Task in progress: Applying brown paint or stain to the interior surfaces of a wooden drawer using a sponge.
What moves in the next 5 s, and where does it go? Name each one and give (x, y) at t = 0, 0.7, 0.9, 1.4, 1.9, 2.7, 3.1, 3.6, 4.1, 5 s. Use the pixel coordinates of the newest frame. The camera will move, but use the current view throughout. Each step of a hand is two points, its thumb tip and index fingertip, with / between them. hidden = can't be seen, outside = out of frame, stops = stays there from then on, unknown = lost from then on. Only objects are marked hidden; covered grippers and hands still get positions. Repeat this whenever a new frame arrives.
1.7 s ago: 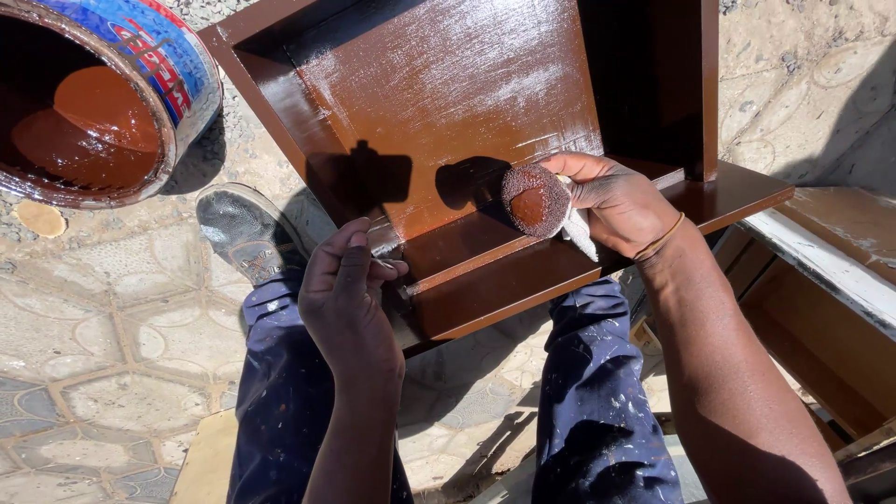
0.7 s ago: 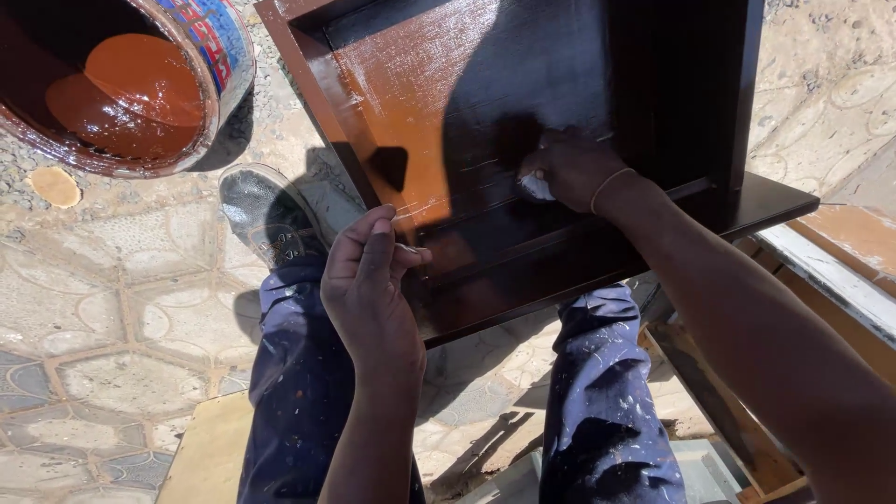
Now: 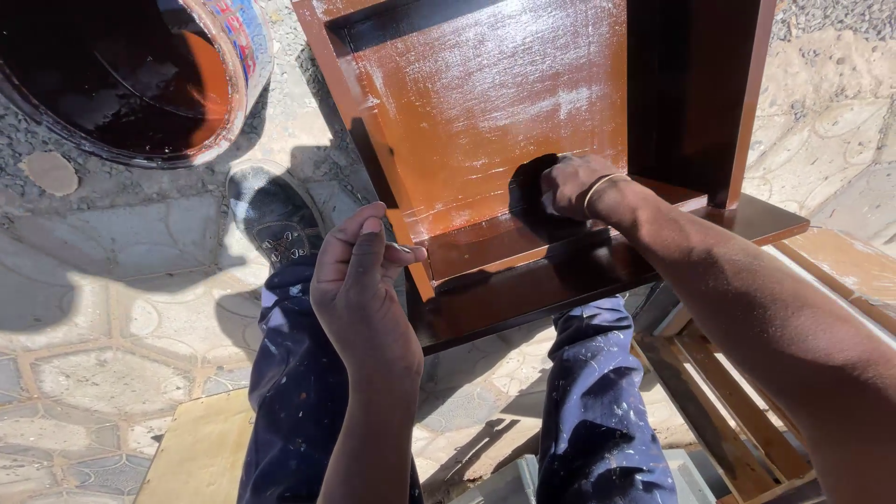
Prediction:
cloth-wrapped sponge applicator: (550, 199) (554, 188) (443, 237) (429, 237) (427, 237) (441, 243) (546, 224) (460, 298) (468, 294) (610, 249)
left hand: (376, 225)/(381, 205) (366, 224)/(370, 200) (358, 223)/(364, 200) (343, 229)/(349, 207) (373, 237)/(367, 228) (383, 254)/(389, 251) (374, 260)/(389, 252) (370, 260)/(387, 246) (361, 260)/(375, 249) (362, 317)/(367, 272)
right hand: (548, 198)/(554, 199) (575, 198)/(578, 197) (453, 243)/(457, 240) (441, 243)/(436, 251) (437, 249)/(436, 255) (450, 244)/(449, 239) (547, 226)/(555, 221) (449, 304)/(442, 300) (465, 292)/(471, 287) (601, 253)/(598, 223)

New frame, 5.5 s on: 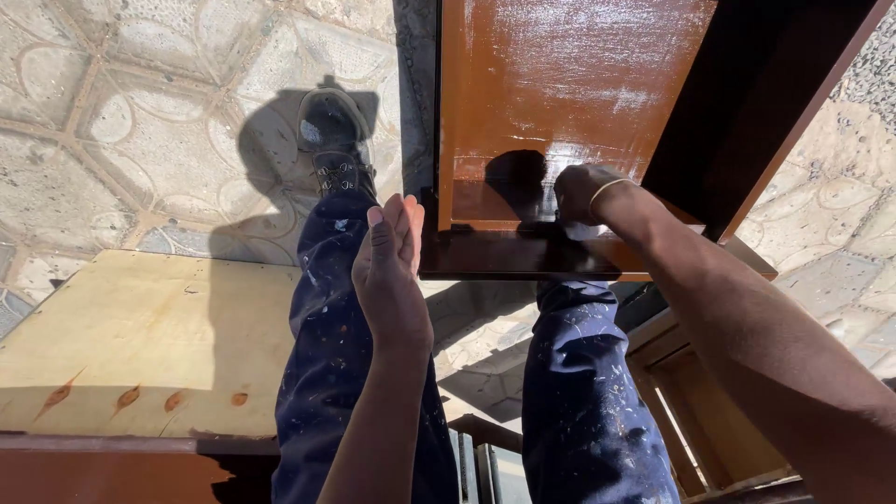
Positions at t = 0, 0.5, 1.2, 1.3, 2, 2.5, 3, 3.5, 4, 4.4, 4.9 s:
cloth-wrapped sponge applicator: (574, 217) (469, 220) (678, 218) (676, 213) (502, 220) (463, 213) (646, 220) (505, 217) (619, 226) (543, 163) outside
left hand: (373, 219)/(397, 200) (324, 192)/(362, 175) (414, 178)/(443, 164) (411, 178)/(441, 164) (345, 169)/(393, 155) (332, 160)/(382, 147) (382, 153)/(419, 145) (413, 149)/(443, 146) (426, 149)/(453, 145) (341, 126)/(382, 102) (213, 33)/outside
right hand: (560, 219)/(557, 213) (475, 231)/(477, 206) (683, 226)/(682, 213) (682, 219)/(682, 196) (496, 220)/(481, 220) (476, 234)/(467, 226) (644, 222)/(655, 222) (509, 211)/(516, 212) (624, 206)/(626, 213) (554, 150)/(548, 151) outside

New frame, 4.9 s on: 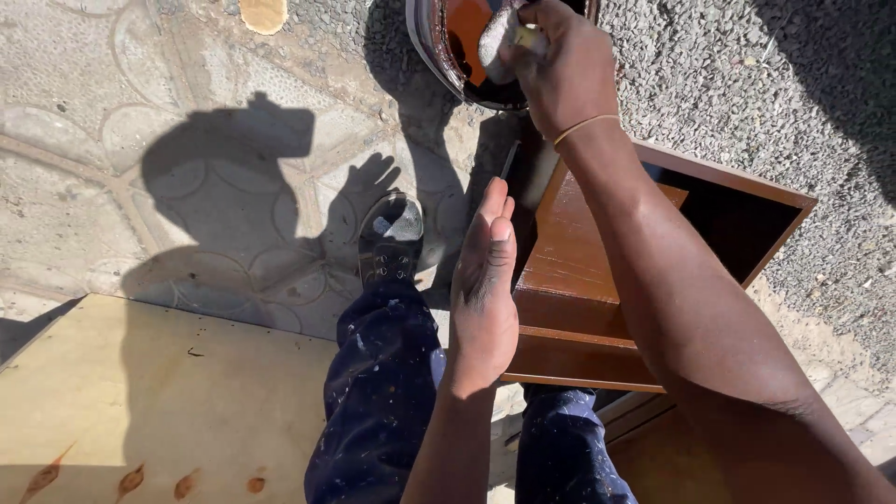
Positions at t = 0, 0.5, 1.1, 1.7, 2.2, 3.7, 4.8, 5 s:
cloth-wrapped sponge applicator: (501, 45) (499, 24) (497, 42) (488, 47) (587, 181) (639, 315) (632, 314) (546, 310)
left hand: (496, 229)/(495, 186) (465, 185)/(475, 168) (459, 178)/(479, 167) (482, 195)/(493, 186) (486, 212)/(513, 210) (595, 303)/(594, 304) (585, 295)/(587, 296) (594, 293)/(596, 296)
right hand: (509, 51)/(520, 25) outside (517, 25)/(506, 20) (500, 46)/(498, 61) (602, 154)/(580, 149) (642, 305)/(641, 312) (641, 314)/(638, 317) (561, 310)/(558, 316)

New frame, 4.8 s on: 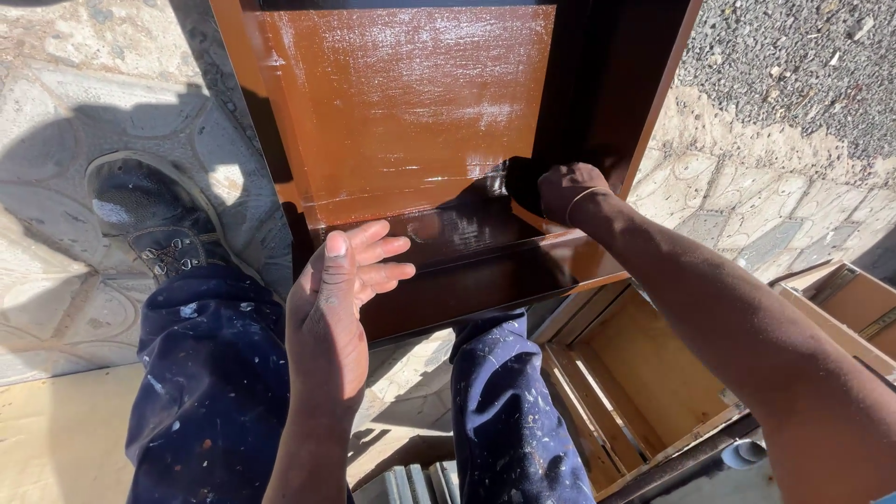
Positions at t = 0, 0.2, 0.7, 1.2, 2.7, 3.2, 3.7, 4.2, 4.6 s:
cloth-wrapped sponge applicator: (543, 200) (431, 233) (523, 224) (499, 187) (471, 245) (375, 270) (406, 259) (337, 265) (488, 237)
left hand: (331, 239)/(387, 224) (335, 234)/(392, 222) (309, 239)/(373, 224) (258, 238)/(331, 220) (401, 234)/(436, 229) (233, 214)/(299, 206) (167, 256)/(247, 232) (142, 269)/(225, 239) (195, 251)/(268, 230)
right hand: (552, 197)/(552, 201) (448, 227)/(450, 235) (530, 217)/(530, 226) (497, 197)/(497, 201) (501, 269)/(495, 266) (400, 265)/(396, 270) (417, 253)/(417, 246) (352, 270)/(352, 262) (488, 232)/(495, 211)

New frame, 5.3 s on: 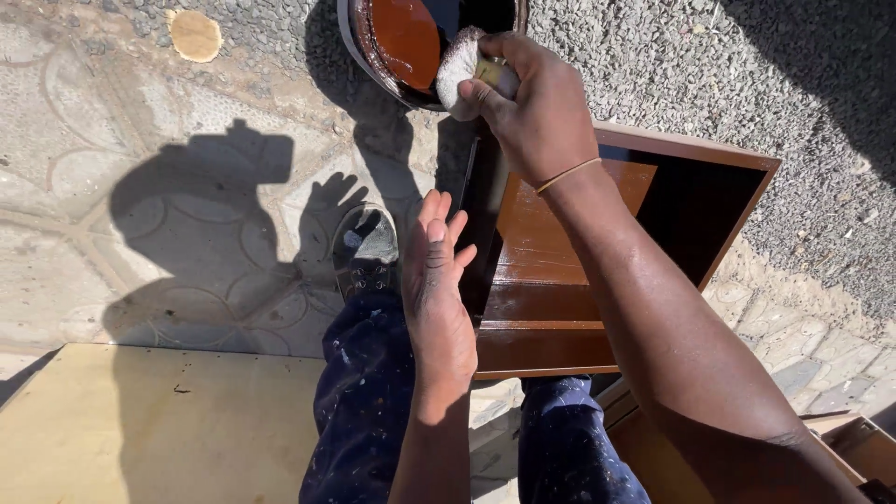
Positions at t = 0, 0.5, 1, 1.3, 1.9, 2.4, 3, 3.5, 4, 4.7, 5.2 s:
cloth-wrapped sponge applicator: (466, 73) (439, 20) (437, 31) (430, 43) (493, 77) (537, 135) outside outside outside (516, 491) (572, 463)
open can of brown paint: (423, 45) (423, 45) (423, 45) (423, 45) (423, 45) (439, 2) (569, 245) (691, 471) outside (494, 451) (523, 492)
left hand: (429, 230)/(438, 192) (397, 197)/(416, 166) (373, 203)/(409, 190) (378, 204)/(419, 193) (357, 126)/(353, 116) (330, 55)/outside (451, 356)/(437, 240) (610, 471)/(620, 417) outside (460, 435)/(476, 402) (569, 423)/(566, 408)
right hand: (462, 84)/(479, 57) (488, 8)/(470, 15) (441, 2)/(444, 11) (448, 15)/(451, 27) (507, 65)/(500, 67) (567, 128)/(549, 125) outside outside outside (513, 500)/(514, 493) (555, 471)/(562, 462)

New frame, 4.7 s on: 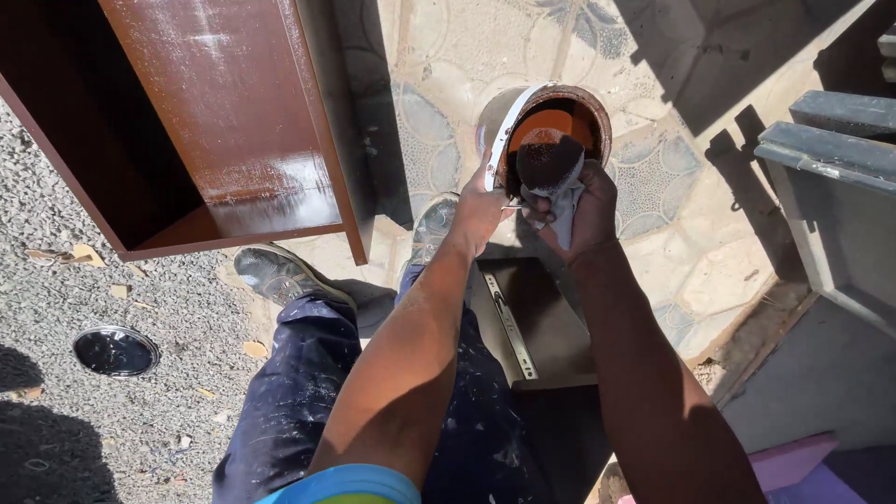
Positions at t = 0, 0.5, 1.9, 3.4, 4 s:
cloth-wrapped sponge applicator: (549, 164) (454, 126) (529, 128) (536, 168) (554, 188)
open can of brown paint: (546, 140) (545, 158) stops
glossy brown wooden drawer: (196, 112) (196, 112) (329, 115) (321, 130) (321, 130)
left hand: (505, 197)/(489, 154) (353, 189)/(356, 169) (455, 150)/(457, 127) (503, 225)/(500, 212) (479, 235)/(490, 228)
right hand: (563, 166)/(550, 167) (452, 171)/(448, 150) (495, 150)/(503, 127) (551, 161)/(550, 166) (557, 163)/(550, 164)

